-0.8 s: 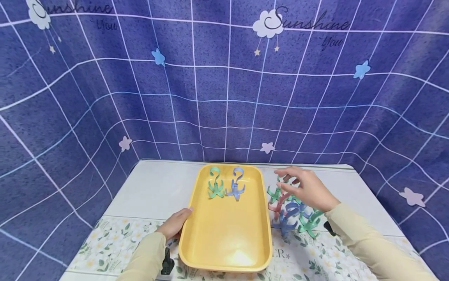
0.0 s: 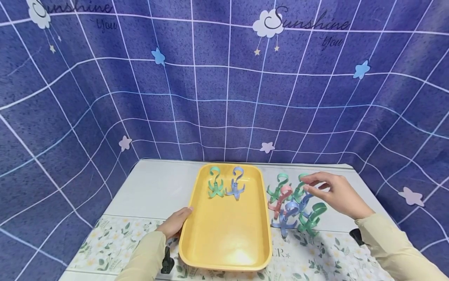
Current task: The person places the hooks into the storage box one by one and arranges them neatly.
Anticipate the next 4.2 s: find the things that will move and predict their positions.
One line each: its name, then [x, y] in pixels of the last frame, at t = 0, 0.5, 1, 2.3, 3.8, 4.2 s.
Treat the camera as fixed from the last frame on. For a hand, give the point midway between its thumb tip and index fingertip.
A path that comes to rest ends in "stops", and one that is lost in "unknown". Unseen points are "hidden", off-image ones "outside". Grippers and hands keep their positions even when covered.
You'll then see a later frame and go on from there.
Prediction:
green plastic claw hook: [311, 219] [311, 219] [311, 219] [312, 219] [314, 213] [312, 208]
right hand: [297, 185] [310, 193] [316, 200] [314, 206] [318, 198] [316, 191]

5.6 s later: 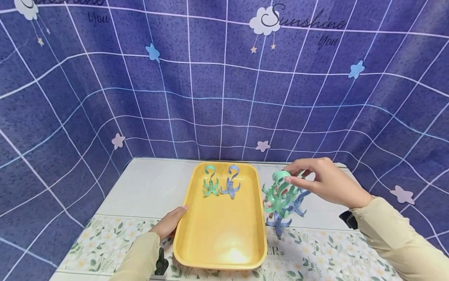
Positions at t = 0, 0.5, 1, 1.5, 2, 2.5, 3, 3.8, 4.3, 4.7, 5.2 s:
green plastic claw hook: [277, 196] [262, 193] [246, 192] [229, 197] [220, 198] [213, 199] [210, 201] stops
right hand: [279, 177] [263, 175] [244, 175] [226, 180] [215, 184] [209, 186] [205, 188] [203, 189] [201, 190] [201, 189] [209, 189]

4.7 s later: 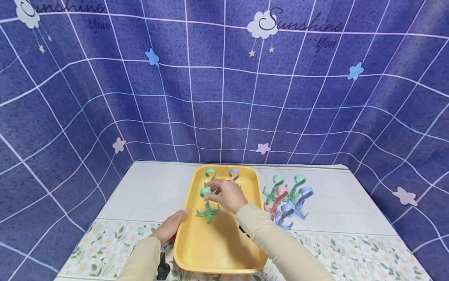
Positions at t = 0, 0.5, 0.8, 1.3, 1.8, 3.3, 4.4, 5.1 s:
right hand: [201, 192] [209, 192] [216, 190] [220, 189] [227, 190] [280, 193] [286, 206] [283, 206]

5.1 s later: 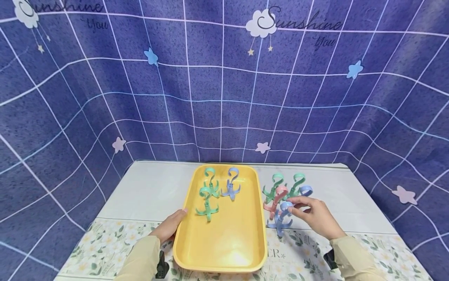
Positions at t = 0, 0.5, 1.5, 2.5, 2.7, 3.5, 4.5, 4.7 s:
blue plastic claw hook: [281, 218] [282, 219] [279, 213] [265, 198] [260, 197] [248, 199] [240, 204] [239, 205]
right hand: [282, 205] [282, 205] [279, 196] [263, 180] [258, 179] [243, 183] [236, 189] [235, 191]

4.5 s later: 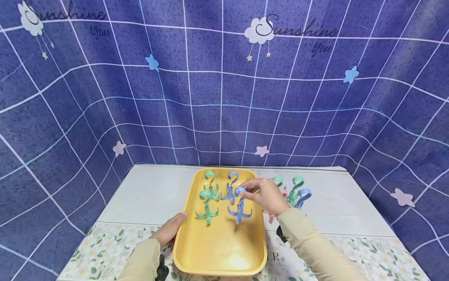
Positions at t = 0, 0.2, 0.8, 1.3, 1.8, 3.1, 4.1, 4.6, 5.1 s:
blue plastic claw hook: [240, 206] [238, 208] [235, 211] [230, 213] stops
right hand: [235, 191] [235, 194] [230, 198] [227, 199] [227, 198] [228, 200] [237, 196] [244, 195] [256, 191]

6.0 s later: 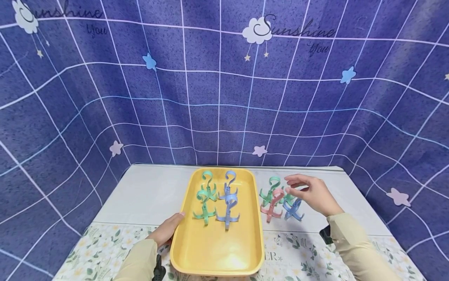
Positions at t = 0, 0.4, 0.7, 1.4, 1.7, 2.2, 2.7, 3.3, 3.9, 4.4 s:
right hand: [280, 184] [291, 185] [295, 187] [298, 191] [297, 194] [298, 195] [299, 195] [299, 196] [299, 196] [297, 192]

